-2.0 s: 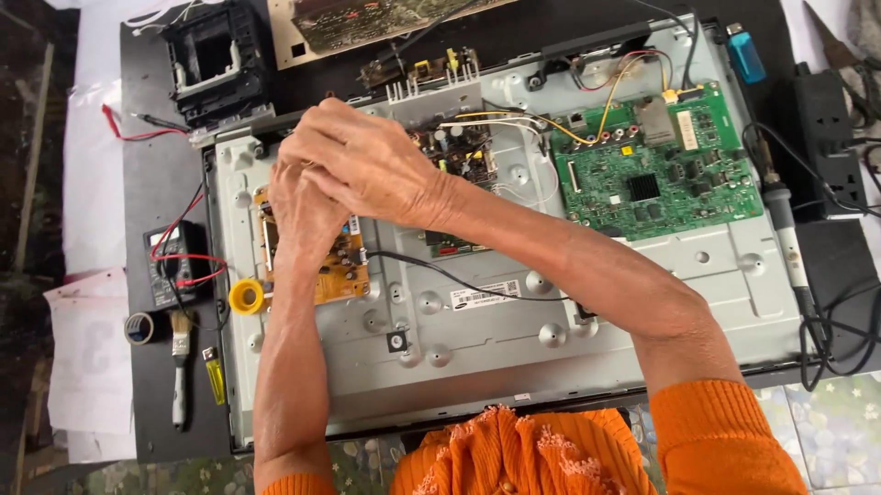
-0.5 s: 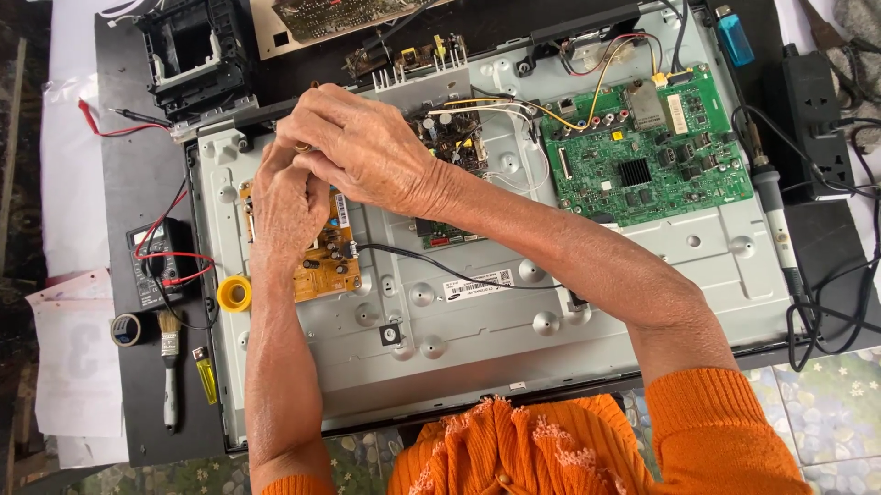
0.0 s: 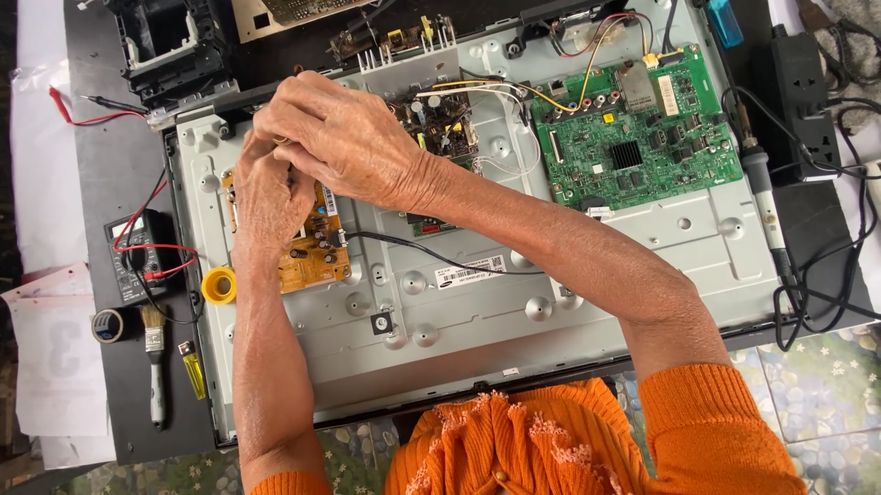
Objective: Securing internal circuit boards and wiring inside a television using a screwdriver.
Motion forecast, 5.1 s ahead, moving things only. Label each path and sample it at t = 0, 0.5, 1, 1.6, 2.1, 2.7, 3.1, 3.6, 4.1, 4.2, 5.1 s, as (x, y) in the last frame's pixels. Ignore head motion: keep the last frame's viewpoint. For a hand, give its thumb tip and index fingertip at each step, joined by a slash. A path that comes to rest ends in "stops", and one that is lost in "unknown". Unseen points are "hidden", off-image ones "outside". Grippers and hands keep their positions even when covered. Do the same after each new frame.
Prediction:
clear-handled screwdriver with brass cap: (281, 140) hidden hidden hidden hidden hidden hidden (259, 132) (262, 124) (262, 123) hidden
left hand: (294, 161)/(303, 160) (292, 160)/(301, 164) (296, 158)/(296, 177) (296, 165)/(298, 171) (302, 168)/(306, 158) (301, 157)/(307, 153) (298, 153)/(308, 152) (292, 147)/(295, 162) (287, 147)/(298, 147) (292, 144)/(296, 155) (292, 147)/(293, 159)
right hand: (279, 131)/(268, 129) (280, 139)/(267, 129) (281, 128)/(262, 125) (264, 132)/(250, 128) (251, 138)/(261, 138) (251, 137)/(254, 136) (252, 139)/(252, 134) (260, 124)/(246, 126) (274, 123)/(235, 120) (262, 122)/(239, 113) (244, 133)/(239, 130)

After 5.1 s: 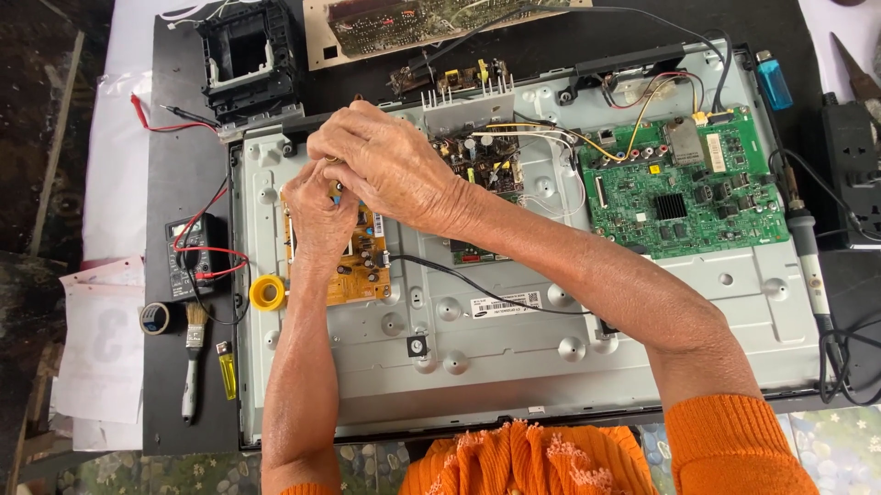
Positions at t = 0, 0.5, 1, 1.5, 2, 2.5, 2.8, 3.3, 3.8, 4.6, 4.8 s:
clear-handled screwdriver with brass cap: hidden hidden hidden (330, 149) (330, 150) (341, 161) (369, 165) (411, 173) (403, 183) (415, 189) (415, 191)
left hand: (349, 172)/(349, 183) (349, 172)/(352, 168) (351, 176)/(340, 192) (346, 177)/(349, 183) (352, 174)/(348, 183) (359, 173)/(357, 181) (367, 177)/(361, 188) (348, 189)/(365, 182) stops
right hand: (319, 161)/(316, 159) (318, 168)/(321, 166) (321, 144)/(322, 157) (332, 144)/(326, 145) (323, 146)/(323, 148) (338, 167)/(339, 160) (359, 176)/(370, 168) (420, 174)/(407, 166) (422, 188)/(406, 176) (431, 196)/(415, 180) (432, 197)/(417, 180)

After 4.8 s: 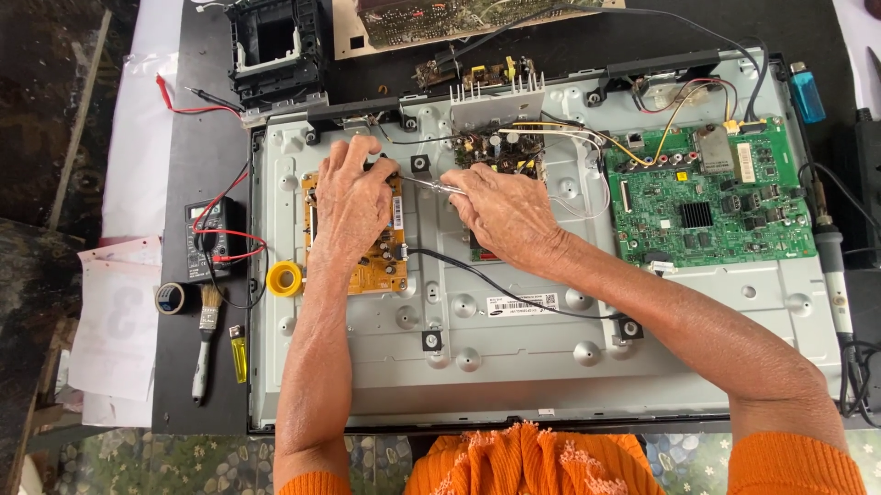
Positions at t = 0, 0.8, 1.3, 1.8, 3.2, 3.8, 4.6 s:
clear-handled screwdriver with brass cap: (440, 187) (441, 188) (439, 187) (437, 184) (398, 157) (388, 152) (384, 152)
left hand: (375, 184)/(390, 177) (374, 182)/(390, 177) (374, 181)/(391, 174) (373, 181)/(391, 173) (398, 167)/(393, 167) (387, 163)/(385, 172) (386, 163)/(381, 171)
right hand: (457, 195)/(443, 177) (460, 197)/(449, 180) (458, 196)/(449, 181) (454, 189)/(445, 178) (392, 163)/(391, 160) (386, 159)/(384, 155) (382, 163)/(378, 147)

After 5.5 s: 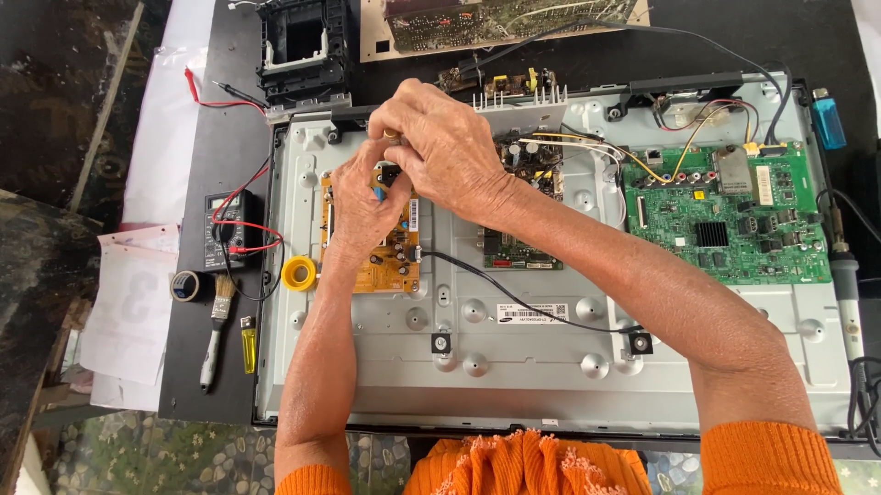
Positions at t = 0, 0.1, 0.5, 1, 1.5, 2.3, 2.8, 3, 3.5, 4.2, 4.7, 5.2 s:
clear-handled screwdriver with brass cap: (392, 139) (387, 138) (387, 145) (388, 145) hidden hidden (420, 147) (420, 158) (429, 152) (443, 129) (444, 120) (445, 119)
left hand: (399, 168)/(401, 147) (399, 167)/(401, 147) (395, 166)/(397, 142) (393, 165)/(394, 152) (405, 168)/(404, 155) (417, 165)/(406, 172) (411, 162)/(413, 167) (411, 165)/(411, 167) (392, 180)/(408, 174) (387, 171)/(405, 167) stops
right hand: (394, 142)/(384, 137) (395, 142)/(372, 130) (401, 146)/(374, 145) (389, 150)/(386, 135) (396, 149)/(382, 146) (399, 164)/(407, 153) (411, 161)/(412, 146) (417, 166)/(408, 152) (427, 161)/(412, 144) (445, 132)/(438, 124) (434, 117)/(441, 117) (437, 111)/(447, 113)

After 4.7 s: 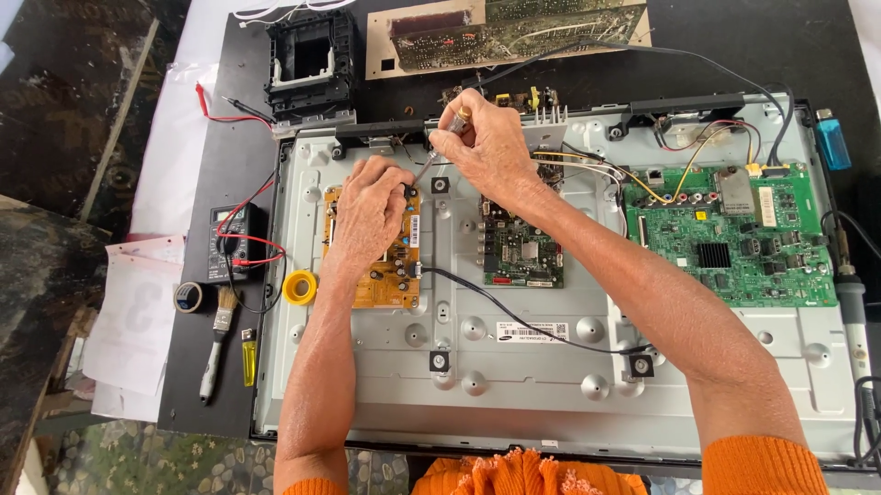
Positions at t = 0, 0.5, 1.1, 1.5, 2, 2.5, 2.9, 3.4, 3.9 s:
clear-handled screwdriver with brass cap: (447, 139) (448, 137) (447, 129) (449, 131) (411, 149) (405, 162) (400, 156) (396, 160) (382, 160)
left hand: (392, 188)/(409, 183) (393, 187)/(410, 182) (410, 199)/(411, 187) (397, 190)/(411, 181) (415, 183)/(419, 184) (413, 183)/(405, 195) (420, 183)/(414, 191) (420, 181)/(407, 195) (411, 179)/(401, 178)
right hand: (437, 135)/(444, 136) (441, 130)/(451, 132) (436, 118)/(449, 122) (438, 125)/(446, 126) (403, 157)/(403, 146) (404, 170)/(395, 147) (394, 171)/(394, 157) (387, 175)/(394, 156) (382, 169)/(377, 157)

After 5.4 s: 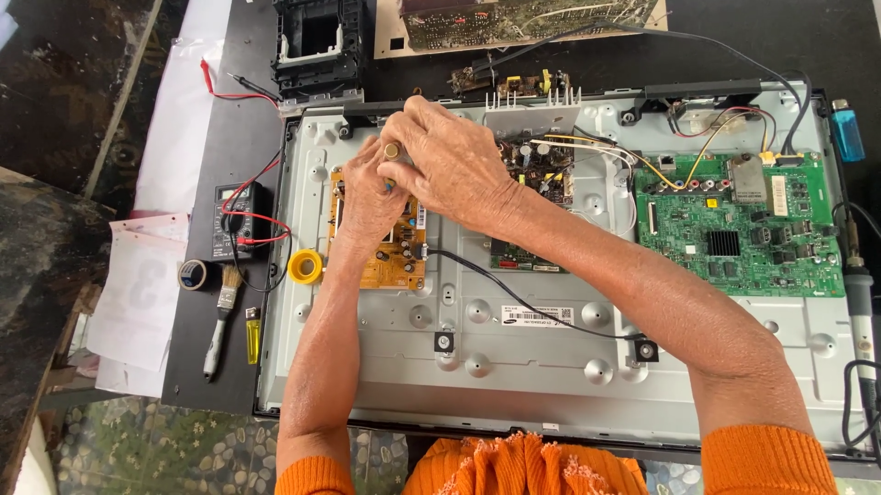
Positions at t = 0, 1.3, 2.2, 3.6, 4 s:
clear-handled screwdriver with brass cap: (391, 153) (400, 139) (408, 130) (374, 132) (359, 135)
left hand: (411, 160)/(409, 162) (408, 165)/(412, 168) (413, 162)/(414, 169) (389, 148)/(389, 154) (386, 161)/(380, 164)
right hand: (389, 160)/(394, 149) (392, 135)/(380, 134) (404, 133)/(384, 121) (362, 138)/(355, 131) (345, 141)/(334, 128)

